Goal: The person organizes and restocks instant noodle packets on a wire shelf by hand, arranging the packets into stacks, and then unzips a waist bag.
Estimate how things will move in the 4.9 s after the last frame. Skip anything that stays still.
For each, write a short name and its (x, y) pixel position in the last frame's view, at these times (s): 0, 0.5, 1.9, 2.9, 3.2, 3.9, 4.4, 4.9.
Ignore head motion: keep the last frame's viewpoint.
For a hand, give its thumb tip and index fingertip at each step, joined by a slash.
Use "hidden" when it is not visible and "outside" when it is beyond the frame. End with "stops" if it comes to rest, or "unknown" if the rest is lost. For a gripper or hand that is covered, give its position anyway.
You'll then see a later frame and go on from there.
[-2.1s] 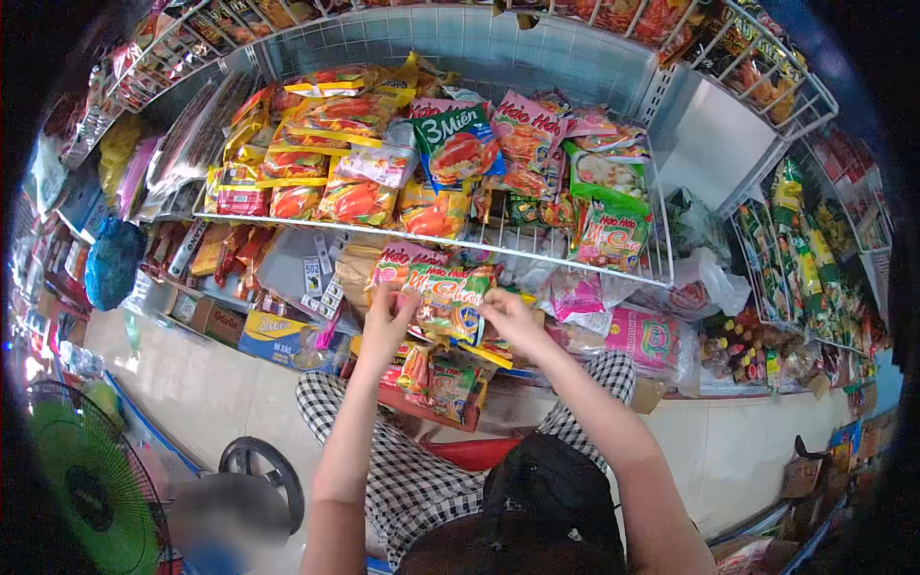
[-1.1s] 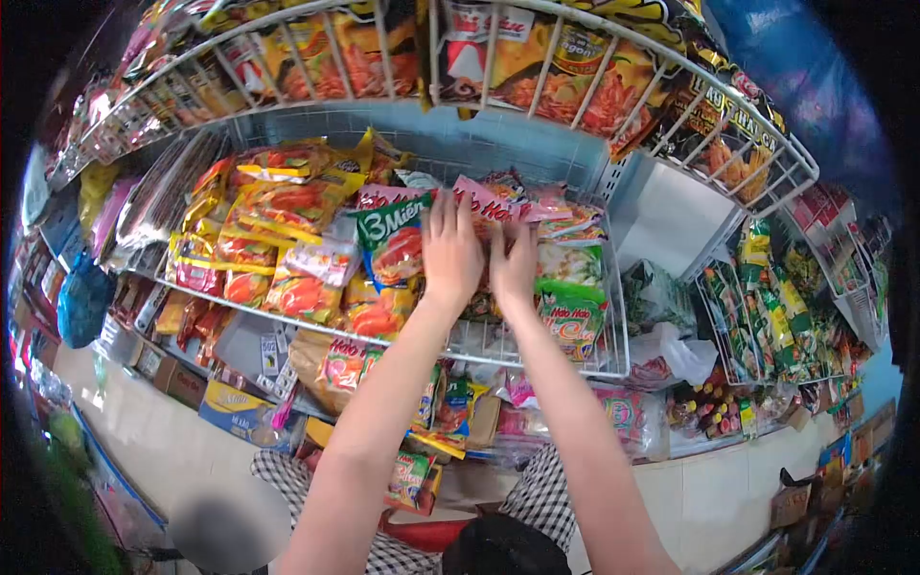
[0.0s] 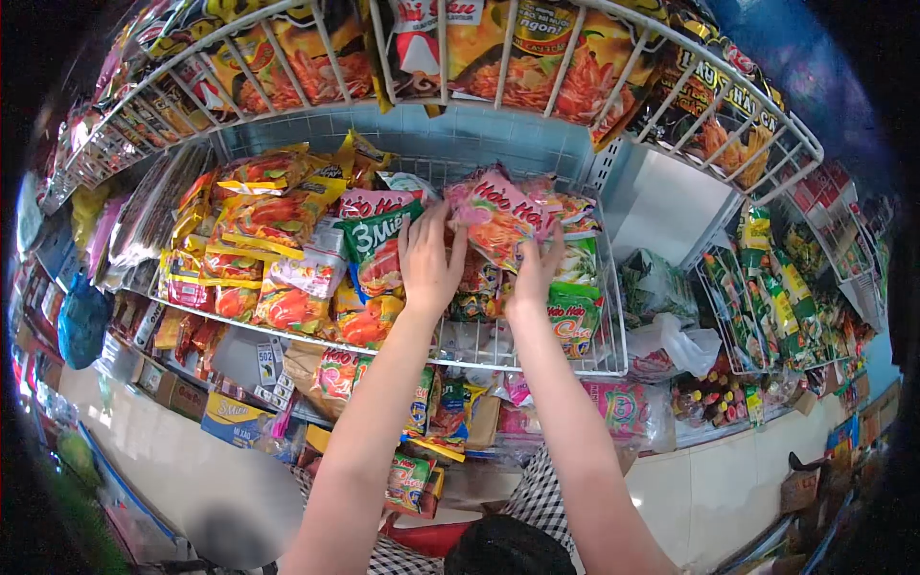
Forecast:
pink Hao Hao noodle packet: (502, 218) (494, 210) (356, 475) (364, 469) stops
green and blue 3 Mien noodle packet: (378, 252) (378, 252) (378, 252) (378, 252) (397, 249) (401, 240) (398, 258) (422, 274)
left hand: (462, 232)/(447, 206) (462, 227)/(446, 206) (330, 487)/(326, 476) (338, 377)/(326, 352) (367, 275)/(352, 251) (380, 283)/(360, 258) (377, 288)/(357, 260) (373, 296)/(369, 264)
right hand: (520, 238)/(556, 219) (514, 241)/(556, 200) (382, 485)/(371, 464) (438, 366)/(428, 353) (434, 276)/(443, 246) (435, 275)/(446, 239) (438, 276)/(455, 234) (441, 279)/(447, 234)

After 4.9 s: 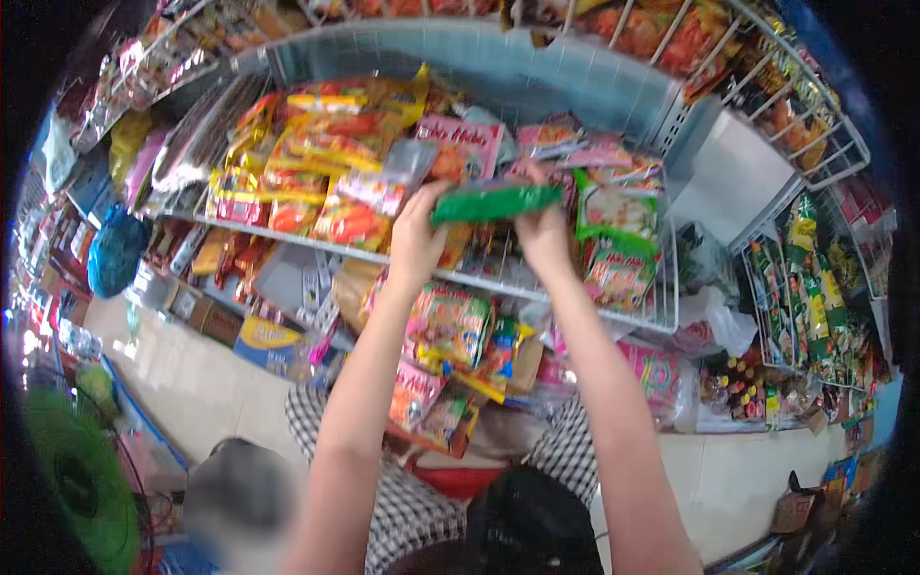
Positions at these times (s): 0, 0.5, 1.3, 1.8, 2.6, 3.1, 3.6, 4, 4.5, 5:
green and blue 3 Mien noodle packet: (494, 203) (405, 377) (406, 381) (386, 369) (386, 369) (386, 369) (386, 369) (386, 369) hidden hidden
green Hao Hao Mi Chay noodle packet: (620, 269) (620, 269) (620, 269) (620, 269) (606, 234) (589, 216) (452, 338) (405, 367) (418, 384) (419, 394)
left hand: (446, 215)/(447, 183) (373, 399)/(368, 378) (372, 379)/(366, 367) (588, 245)/(581, 229) (586, 223)/(577, 231) (560, 199)/(555, 194) (423, 319)/(457, 285) (372, 363)/(370, 352) (391, 371)/(376, 352) (424, 312)/(397, 279)
right hand: (515, 208)/(527, 165) (437, 418)/(448, 406) (450, 403)/(450, 397) (654, 243)/(662, 229) (658, 237)/(654, 228) (621, 263)/(631, 249) (466, 422)/(468, 400) (429, 392)/(449, 397) (427, 402)/(441, 408) (464, 343)/(459, 342)

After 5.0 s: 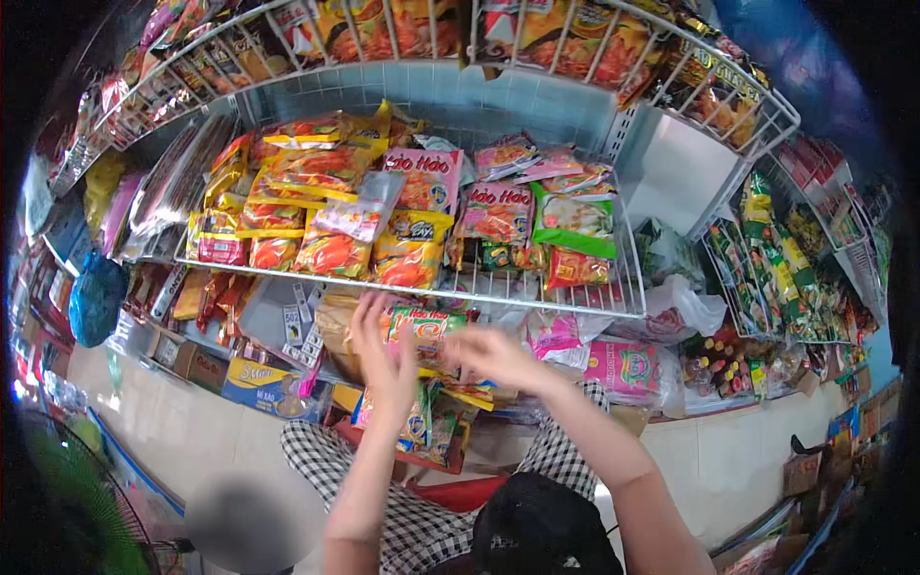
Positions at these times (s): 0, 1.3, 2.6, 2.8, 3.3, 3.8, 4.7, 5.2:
pink Hao Hao noodle packet: (496, 213) (517, 201) (493, 197) (498, 197) (453, 250) (414, 340) (427, 342) (427, 342)
pink Hao Hao noodle packet: (352, 218) (352, 218) (352, 218) (352, 218) (352, 218) (352, 218) (351, 214) (399, 197)
left hand: (409, 326)/(381, 298) (494, 216)/(484, 203) (481, 205)/(482, 207) (486, 209)/(483, 208) (424, 285)/(414, 246) (386, 366)/(405, 341) (375, 228)/(374, 191) (400, 226)/(383, 195)
right hand: (449, 350)/(444, 351) (532, 217)/(557, 183) (539, 207)/(537, 190) (529, 214)/(527, 198) (517, 242)/(501, 228) (456, 323)/(443, 332) (408, 219)/(405, 216) (435, 211)/(433, 202)

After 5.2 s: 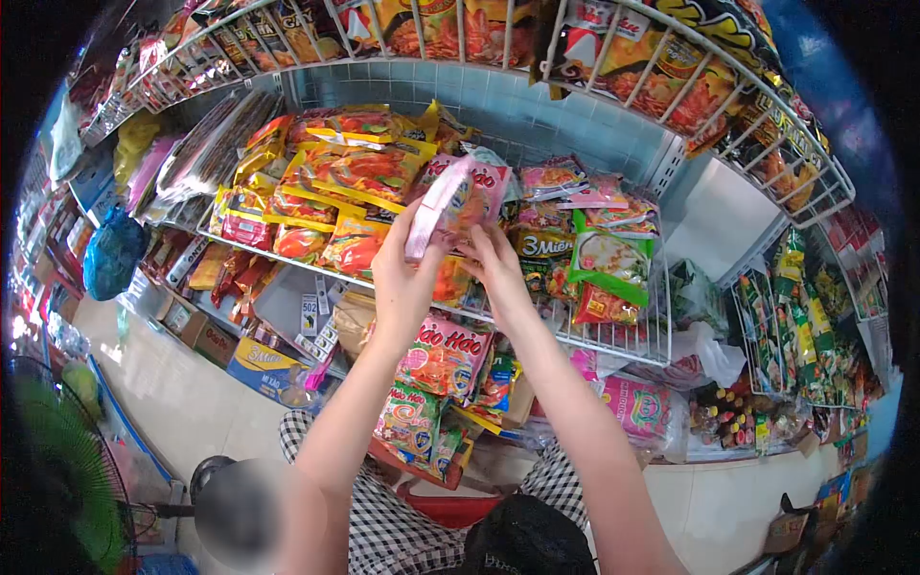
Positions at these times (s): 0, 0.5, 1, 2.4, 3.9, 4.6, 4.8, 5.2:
pink Hao Hao noodle packet: (441, 208) (530, 255) (526, 260) (403, 415) (419, 426) stops
gold and dark green 3 Mien noodle packet: (543, 259) (543, 259) (543, 259) (543, 259) (554, 255) (557, 274) stops
left hand: (440, 242)/(426, 206) (515, 279)/(506, 256) (511, 283)/(502, 261) (374, 417)/(365, 403) (529, 248)/(510, 251) (524, 270)/(520, 258) stops
right hand: (477, 229)/(475, 218) (547, 263)/(555, 240) (543, 267)/(550, 245) (418, 424)/(437, 427) (595, 262)/(579, 265) (571, 285)/(570, 264) stops

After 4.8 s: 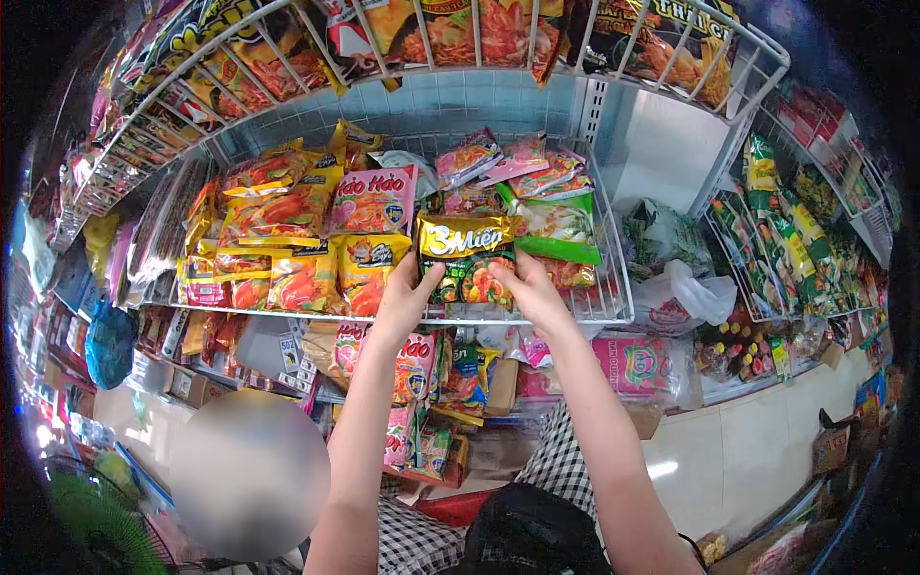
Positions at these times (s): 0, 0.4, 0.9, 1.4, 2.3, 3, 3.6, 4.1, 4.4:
gold and dark green 3 Mien noodle packet: (467, 260) (468, 260) (466, 258) (396, 375) (375, 434) (372, 434) (363, 414) stops
left hand: (441, 266)/(436, 255) (441, 266)/(439, 254) (440, 271)/(431, 255) (352, 383)/(337, 355) (349, 427)/(329, 407) (353, 435)/(327, 412) (444, 318)/(422, 280) (530, 246)/(505, 238) (536, 238)/(522, 215)
right hand: (491, 266)/(488, 248) (490, 265)/(488, 246) (491, 269)/(500, 252) (432, 382)/(436, 356) (399, 423)/(428, 439) (409, 429)/(430, 433) (583, 231)/(599, 214) (589, 221)/(592, 218) (588, 220)/(590, 206)

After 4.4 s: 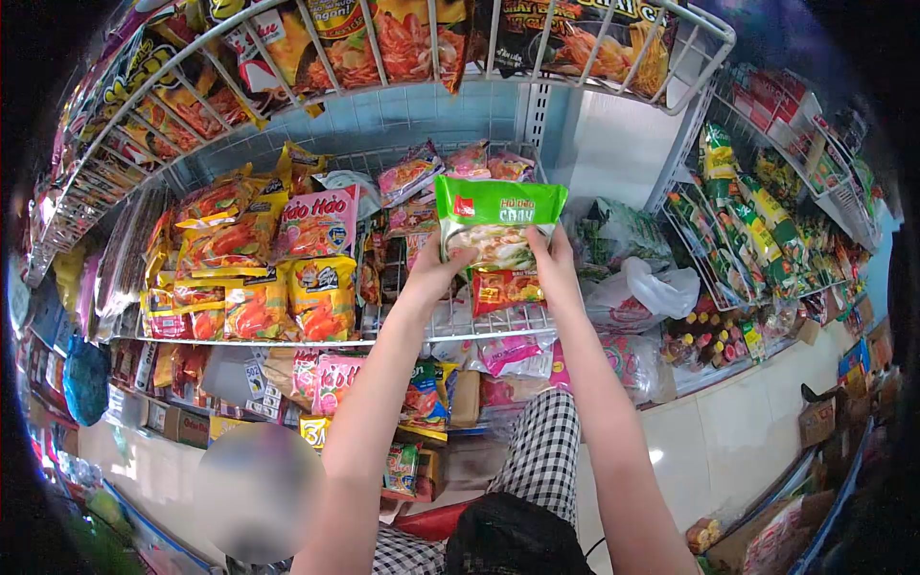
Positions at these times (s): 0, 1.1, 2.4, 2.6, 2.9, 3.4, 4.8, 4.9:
gold and dark green 3 Mien noodle packet: (315, 436) (315, 436) (315, 436) (315, 436) (315, 436) (315, 436) (426, 298) (476, 271)
bright green and white noodle packet: (497, 223) (483, 129) (489, 139) stops
gold and red 3 Mien noodle packet: (506, 286) (506, 286) (498, 228) (505, 240) (508, 299) (471, 329) stops
left hand: (477, 250)/(464, 227) (448, 129)/(438, 127) (476, 255)/(457, 246) (477, 251)/(458, 237) (502, 301)/(491, 287) (433, 288)/(430, 269) (405, 312)/(393, 300) (455, 281)/(445, 281)
right hand: (531, 227)/(533, 212) (524, 124)/(539, 100) (524, 251)/(537, 216) (535, 247)/(543, 223) (520, 265)/(530, 272) (509, 291)/(510, 284) (474, 289)/(489, 263) (510, 264)/(532, 245)

